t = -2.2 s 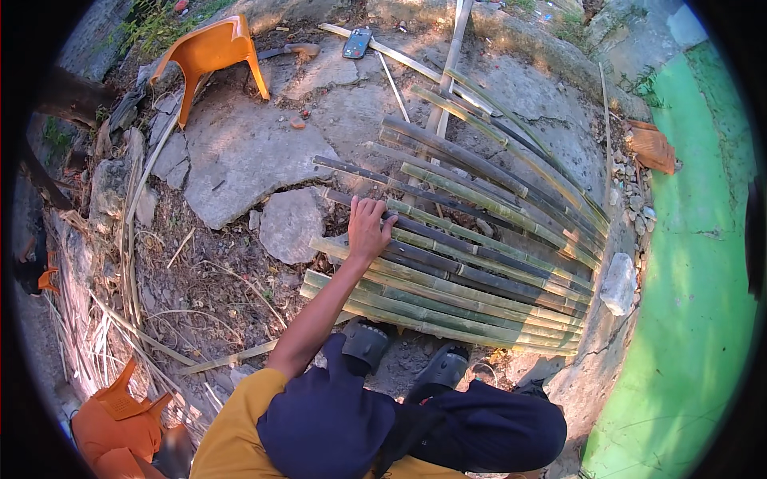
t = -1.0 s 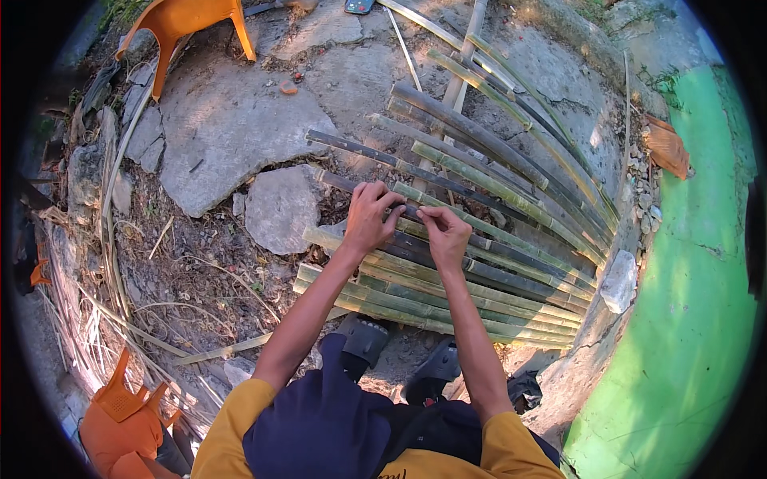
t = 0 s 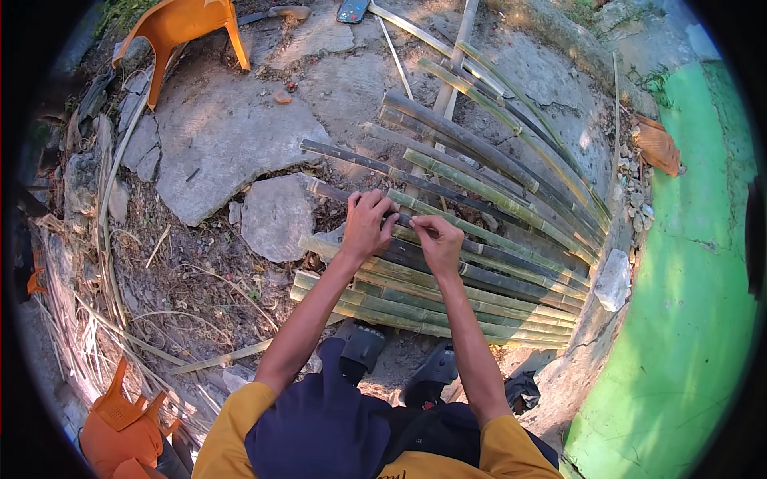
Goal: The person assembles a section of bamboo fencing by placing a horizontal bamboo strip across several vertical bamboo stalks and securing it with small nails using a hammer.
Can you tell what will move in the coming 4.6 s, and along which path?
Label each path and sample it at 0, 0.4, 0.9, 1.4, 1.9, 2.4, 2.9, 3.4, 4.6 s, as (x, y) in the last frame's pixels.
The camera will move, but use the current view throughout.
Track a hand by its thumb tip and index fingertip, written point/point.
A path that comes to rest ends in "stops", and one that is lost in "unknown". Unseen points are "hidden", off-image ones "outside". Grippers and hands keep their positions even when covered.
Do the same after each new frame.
left hand: (396, 213)/(392, 208) (397, 213)/(397, 205) (404, 221)/(402, 212) (402, 219)/(397, 211) (397, 217)/(394, 209) (396, 216)/(392, 210) (397, 213)/(393, 206) (402, 215)/(398, 205) (385, 225)/(379, 207)
right hand: (416, 219)/(417, 215) (411, 220)/(412, 216) (408, 218)/(411, 216) (406, 218)/(409, 213) (402, 216)/(405, 213) (404, 217)/(406, 215) (405, 211)/(408, 209) (528, 247)/(523, 239) (504, 222)/(503, 220)

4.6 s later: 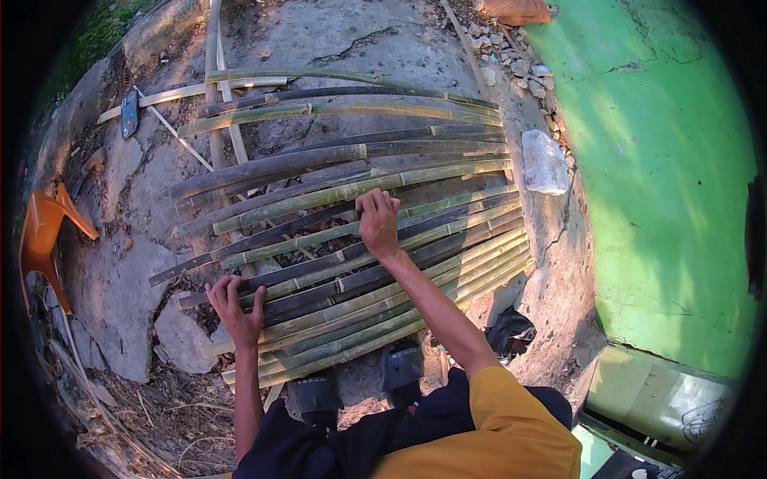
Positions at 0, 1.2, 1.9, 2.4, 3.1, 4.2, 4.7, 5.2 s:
left hand: (259, 289)/(242, 280) (271, 279)/(246, 269) (255, 275)/(250, 268) (255, 271)/(250, 266) (256, 272)/(252, 267) (252, 273)/(251, 267) stops
right hand: (365, 205)/(362, 204) (311, 227)/(306, 226) (267, 266)/(267, 260) (270, 266)/(269, 262) (268, 268)/(268, 264) (367, 260)/(358, 256) (371, 266)/(371, 254) (370, 274)/(372, 260)

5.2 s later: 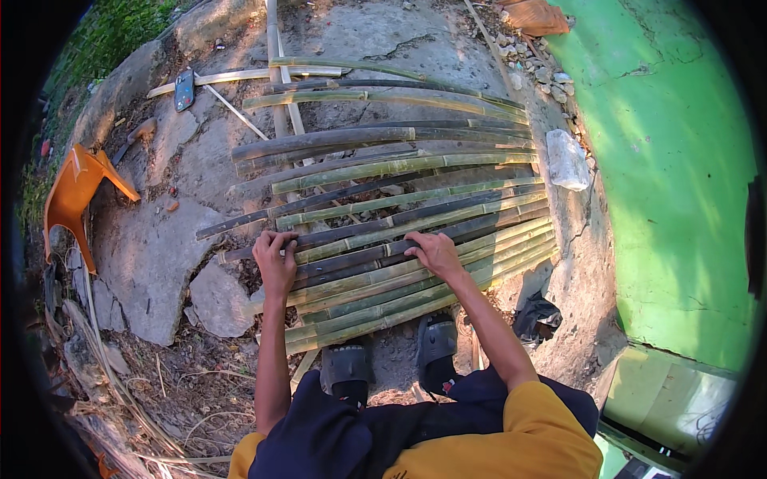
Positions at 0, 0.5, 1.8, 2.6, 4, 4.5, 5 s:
left hand: (292, 240)/(292, 233) (291, 239)/(291, 233) (357, 260)/(356, 250) (348, 264)/(339, 248) (362, 244)/(344, 208) (350, 241)/(318, 210) (349, 242)/(318, 211)
right hand: (406, 249)/(409, 236) (419, 249)/(429, 249) (428, 236)/(425, 228) (425, 236)/(436, 233) (390, 247)/(397, 243) stops

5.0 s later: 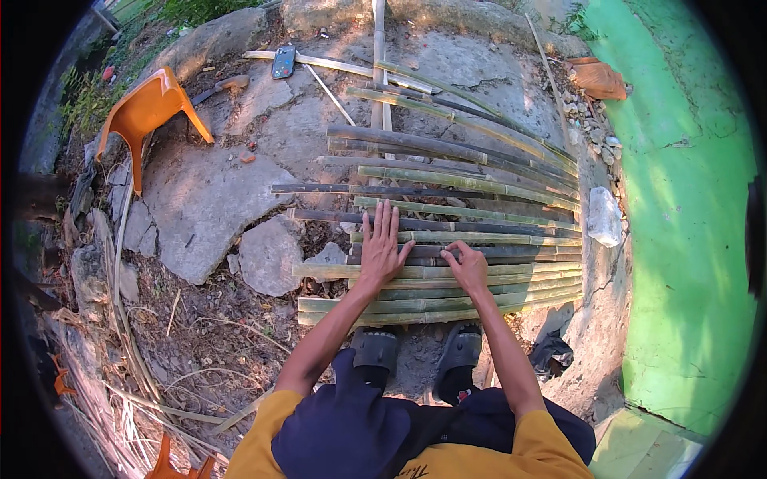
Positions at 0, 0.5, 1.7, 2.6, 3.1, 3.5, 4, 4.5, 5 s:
left hand: (411, 237)/(393, 202) (382, 231)/(364, 211) (370, 222)/(364, 216) (377, 229)/(370, 215) (371, 228)/(364, 216) stops
right hand: (444, 248)/(449, 248) (447, 240)/(449, 245) (383, 216)/(383, 214) (380, 219)/(380, 217) (374, 220)/(376, 219) stops

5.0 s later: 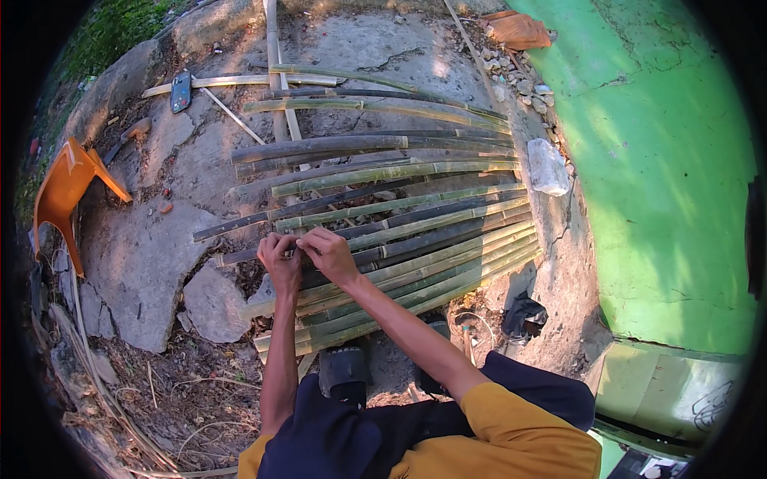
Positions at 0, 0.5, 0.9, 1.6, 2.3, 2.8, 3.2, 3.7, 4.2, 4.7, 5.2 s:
hammer with wooden handle and teal band: (465, 338) (465, 338) (465, 338) (465, 338) (465, 338) (465, 338) (464, 337) (469, 334) (474, 293) (322, 255) (313, 259)
right hand: (300, 241)/(302, 239) (311, 242)/(311, 226) (389, 212)/(402, 186) (358, 239)/(367, 208) (394, 238)/(410, 213) (474, 326)/(475, 326) (462, 343)/(469, 339) (461, 342)/(471, 335) (486, 301)/(478, 308) (335, 262)/(332, 253) (325, 270)/(326, 262)

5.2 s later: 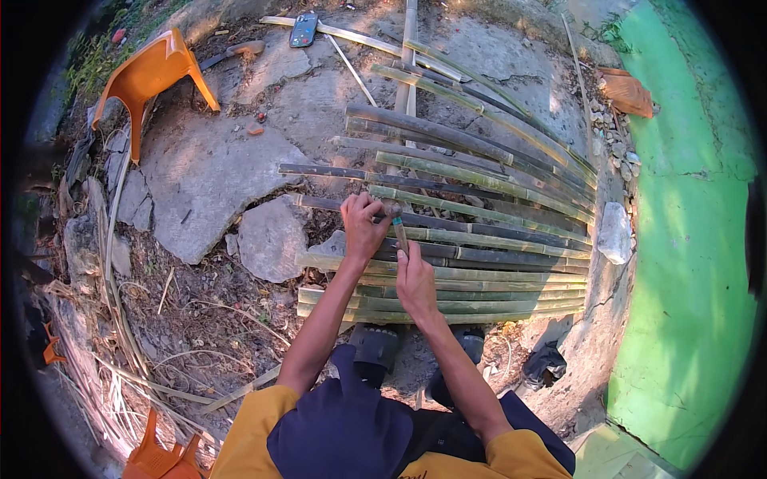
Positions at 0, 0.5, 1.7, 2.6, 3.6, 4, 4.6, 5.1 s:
hammer with wooden handle and teal band: (400, 234) (399, 235) (401, 235) (405, 231) (411, 189) stops
right hand: (400, 249)/(402, 241) (401, 252)/(402, 244) (400, 251)/(402, 244) (403, 248)/(405, 243) (396, 209)/(410, 199) stops

